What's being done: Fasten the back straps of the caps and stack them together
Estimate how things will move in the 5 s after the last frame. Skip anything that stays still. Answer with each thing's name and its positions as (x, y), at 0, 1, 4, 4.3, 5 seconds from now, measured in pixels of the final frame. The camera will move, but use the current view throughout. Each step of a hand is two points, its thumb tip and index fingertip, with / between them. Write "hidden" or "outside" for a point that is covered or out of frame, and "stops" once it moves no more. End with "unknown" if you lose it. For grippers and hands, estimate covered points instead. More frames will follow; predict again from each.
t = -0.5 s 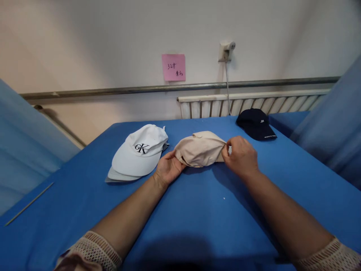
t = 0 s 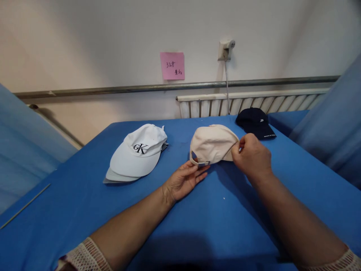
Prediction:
beige baseball cap: (214, 145) (199, 154) hidden (302, 162) (302, 162)
left hand: (198, 169)/(199, 160) (180, 160)/(185, 148) (185, 159)/(187, 153) (188, 160)/(189, 156) (137, 145)/(121, 139)
right hand: (237, 145)/(240, 144) (223, 152)/(226, 151) unknown

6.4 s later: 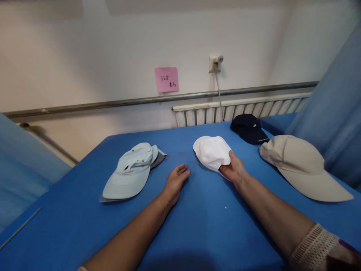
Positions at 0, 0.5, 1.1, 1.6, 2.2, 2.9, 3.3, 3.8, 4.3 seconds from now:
white CK baseball cap: (213, 153) (205, 148) (197, 155) stops
left hand: (191, 172)/(187, 165) (191, 166)/(189, 162) (180, 166)/(179, 157) (194, 191)/(202, 188) (197, 175)/(196, 176) stops
right hand: (228, 150)/(223, 147) (222, 152)/(216, 153) (215, 163)/(217, 160) (207, 178)/(208, 177) (206, 169)/(208, 168) (205, 171)/(206, 170) stops

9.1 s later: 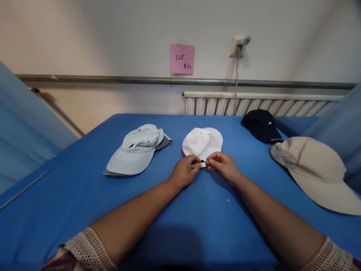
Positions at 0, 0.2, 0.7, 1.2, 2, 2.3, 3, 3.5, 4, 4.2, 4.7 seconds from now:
left hand: (201, 165)/(201, 164) (202, 166)/(202, 165) (201, 166)/(202, 165) (201, 166)/(202, 165) (202, 166)/(203, 165) (203, 166)/(202, 166) (205, 166)/(201, 163) (203, 160)/(197, 158) (204, 162)/(199, 159) stops
right hand: (207, 160)/(209, 161) (207, 161)/(209, 161) (208, 160)/(210, 162) (210, 168)/(207, 166) (208, 168)/(205, 166) (206, 169)/(204, 166) (205, 169)/(202, 165) (216, 156)/(218, 155) (208, 158)/(211, 162) stops

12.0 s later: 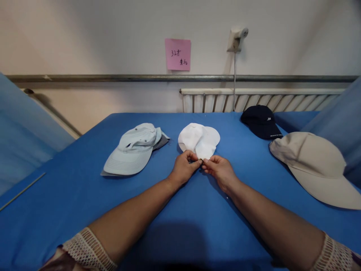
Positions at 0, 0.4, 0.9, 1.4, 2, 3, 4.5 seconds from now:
white CK baseball cap: (199, 139) (199, 140) (199, 141) (200, 140) (200, 144) (192, 148) (179, 143)
left hand: (203, 161)/(197, 161) (202, 162)/(198, 162) (193, 153)/(189, 153) (184, 148)/(183, 150) (182, 146)/(183, 144) (170, 140)/(169, 138) (158, 138)/(153, 132)
right hand: (203, 159)/(207, 163) (209, 157)/(212, 157) (212, 157)/(215, 155) (212, 158)/(214, 156) (210, 162)/(211, 159) (221, 143)/(223, 143) (208, 145)/(201, 147)

